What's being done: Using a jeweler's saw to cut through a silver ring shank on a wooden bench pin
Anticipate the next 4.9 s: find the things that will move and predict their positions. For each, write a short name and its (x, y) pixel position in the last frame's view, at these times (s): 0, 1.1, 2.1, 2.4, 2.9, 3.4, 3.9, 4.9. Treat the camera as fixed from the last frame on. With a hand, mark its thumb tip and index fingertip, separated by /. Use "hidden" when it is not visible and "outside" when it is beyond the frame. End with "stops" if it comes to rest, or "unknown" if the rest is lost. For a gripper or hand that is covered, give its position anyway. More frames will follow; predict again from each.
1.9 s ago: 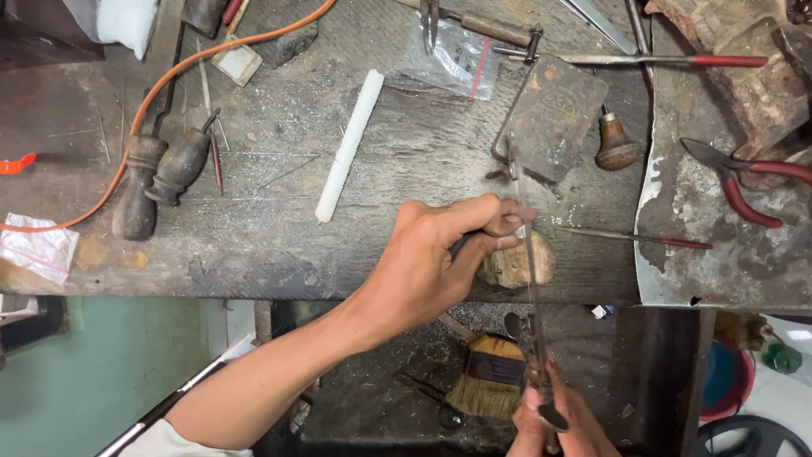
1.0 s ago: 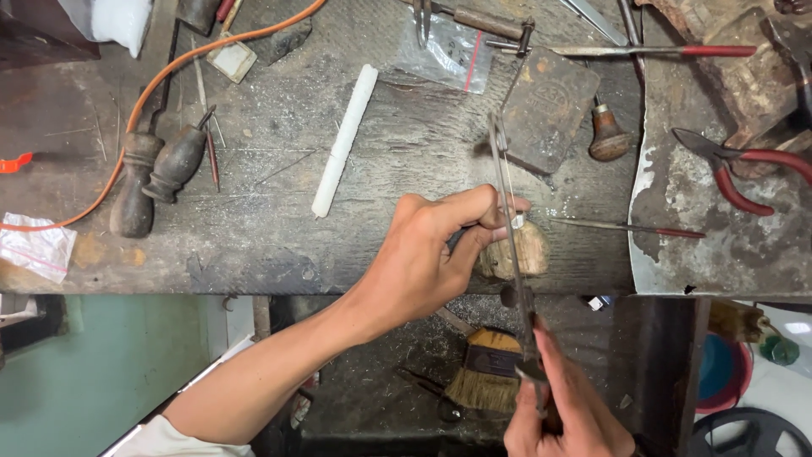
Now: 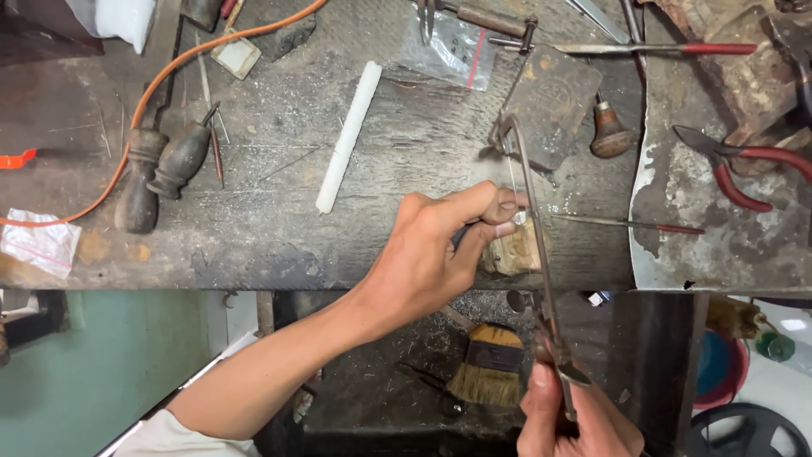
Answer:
jeweler's saw: (542, 282) (552, 300) (537, 295) (533, 293) (551, 300) (530, 292) (525, 293) (520, 272)
left hand: (496, 228)/(483, 235) (510, 223)/(498, 234) (497, 231)/(497, 243) (499, 230)/(486, 244) (513, 229)/(503, 237) (506, 234)/(492, 239) (499, 236)/(492, 245) (489, 235)/(490, 244)
right hand: (549, 371)/(540, 356) (553, 425)/(562, 390) (537, 421)/(559, 348) (549, 444)/(556, 347) (564, 388)/(560, 397) (546, 447)/(558, 357) outside/(554, 356) (540, 382)/(545, 331)

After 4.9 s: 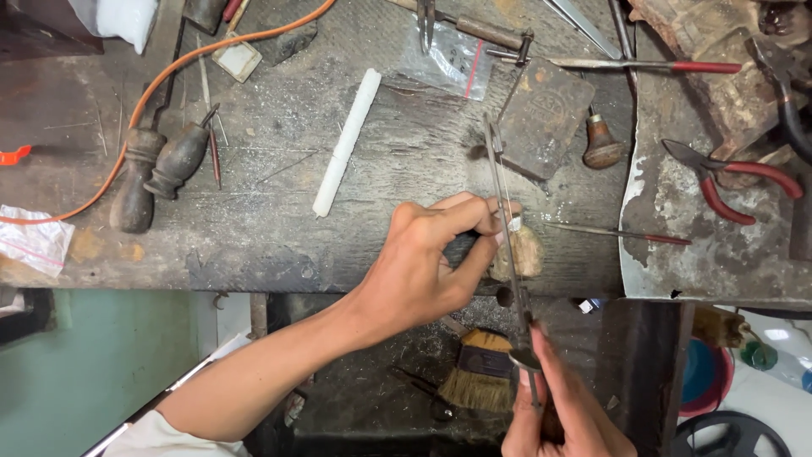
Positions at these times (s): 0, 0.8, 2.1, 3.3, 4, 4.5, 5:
jeweler's saw: (515, 277) (534, 284) (574, 311) (526, 297) (519, 267) (555, 297) (579, 318)
right hand: (534, 385)/(539, 335) (533, 380)/(528, 368) (565, 417)/(564, 383) (541, 427)/(552, 366) (540, 357)/(548, 320) unknown

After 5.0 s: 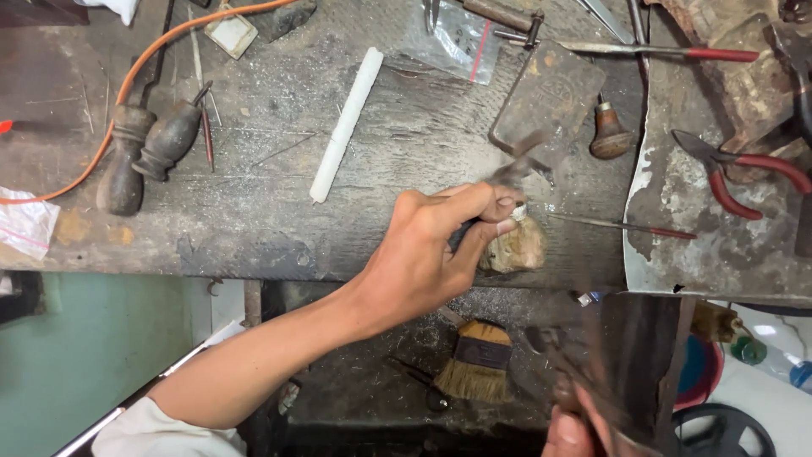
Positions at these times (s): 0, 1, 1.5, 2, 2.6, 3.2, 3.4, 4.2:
jeweler's saw: (577, 311) (553, 291) (535, 288) (531, 293) (529, 295) (531, 298) (532, 300) (535, 276)
right hand: (567, 427)/(577, 388) (537, 423)/(566, 379) (554, 425)/(563, 358) (559, 428)/(566, 370) (538, 442)/(558, 371) (544, 408)/(551, 384) (598, 433)/(567, 398) (584, 364)/(584, 344)

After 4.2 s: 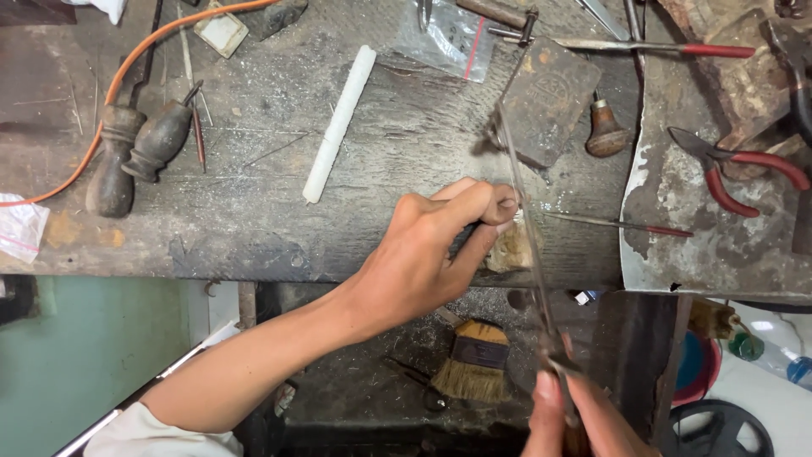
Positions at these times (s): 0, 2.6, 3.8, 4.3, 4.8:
jeweler's saw: (535, 273) (560, 291) (555, 290) (543, 290) (538, 283)
right hand: (585, 361)/(585, 341) (584, 401)/(561, 386) (558, 409)/(562, 380) (579, 388)/(577, 386) unknown

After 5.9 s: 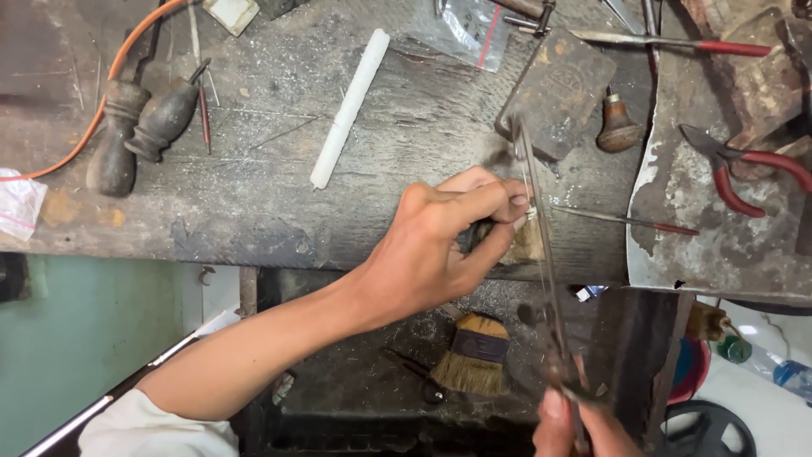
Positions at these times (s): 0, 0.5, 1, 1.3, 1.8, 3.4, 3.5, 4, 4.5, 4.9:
jeweler's saw: (548, 282) (553, 294) (552, 288) (556, 285) (542, 279) (536, 251) (541, 255) (542, 273) (542, 284) (540, 283)
left hand: (513, 224)/(507, 228) (514, 224)/(514, 221) (518, 222)/(509, 226) (516, 228)/(514, 227) (513, 217)/(510, 218) (504, 209)/(496, 229) (509, 207)/(503, 229) (496, 212)/(499, 232) (506, 212)/(486, 224) (505, 210)/(495, 220)
right hand: (554, 402)/(553, 379) (571, 382)/(548, 397) (567, 386)/(564, 402) (588, 388)/(561, 383) (572, 378)/(574, 391) (545, 352)/(559, 322) (571, 353)/(577, 324) unknown

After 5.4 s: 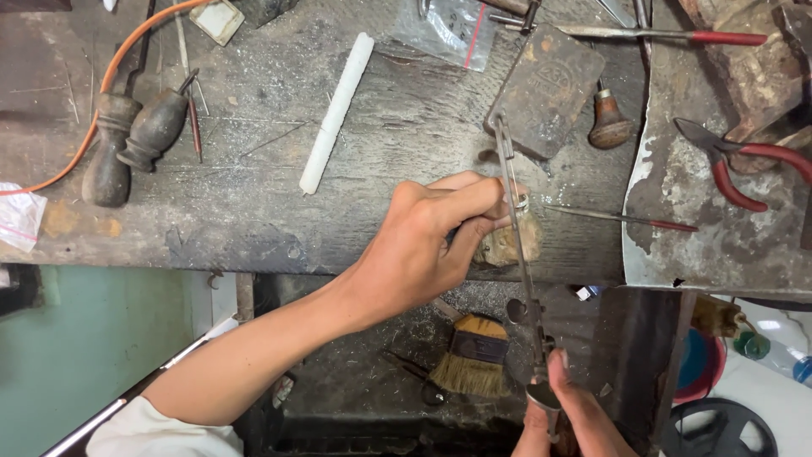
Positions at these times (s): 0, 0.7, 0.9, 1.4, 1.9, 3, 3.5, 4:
jeweler's saw: (527, 279) (540, 261) (544, 290) (548, 288) (544, 285) (534, 274) (575, 261) (632, 242)
left hand: (484, 214)/(473, 234) (490, 212)/(478, 232) (486, 212)/(472, 230) (502, 218)/(494, 222) (501, 213)/(489, 230) (493, 215)/(492, 226) (494, 211)/(498, 224) (502, 214)/(494, 225)
right hand: (542, 419)/(552, 354) (542, 379)/(536, 356) (546, 367)/(547, 353) (574, 379)/(565, 387) (572, 386)/(540, 375) (555, 356)/(522, 397) unknown

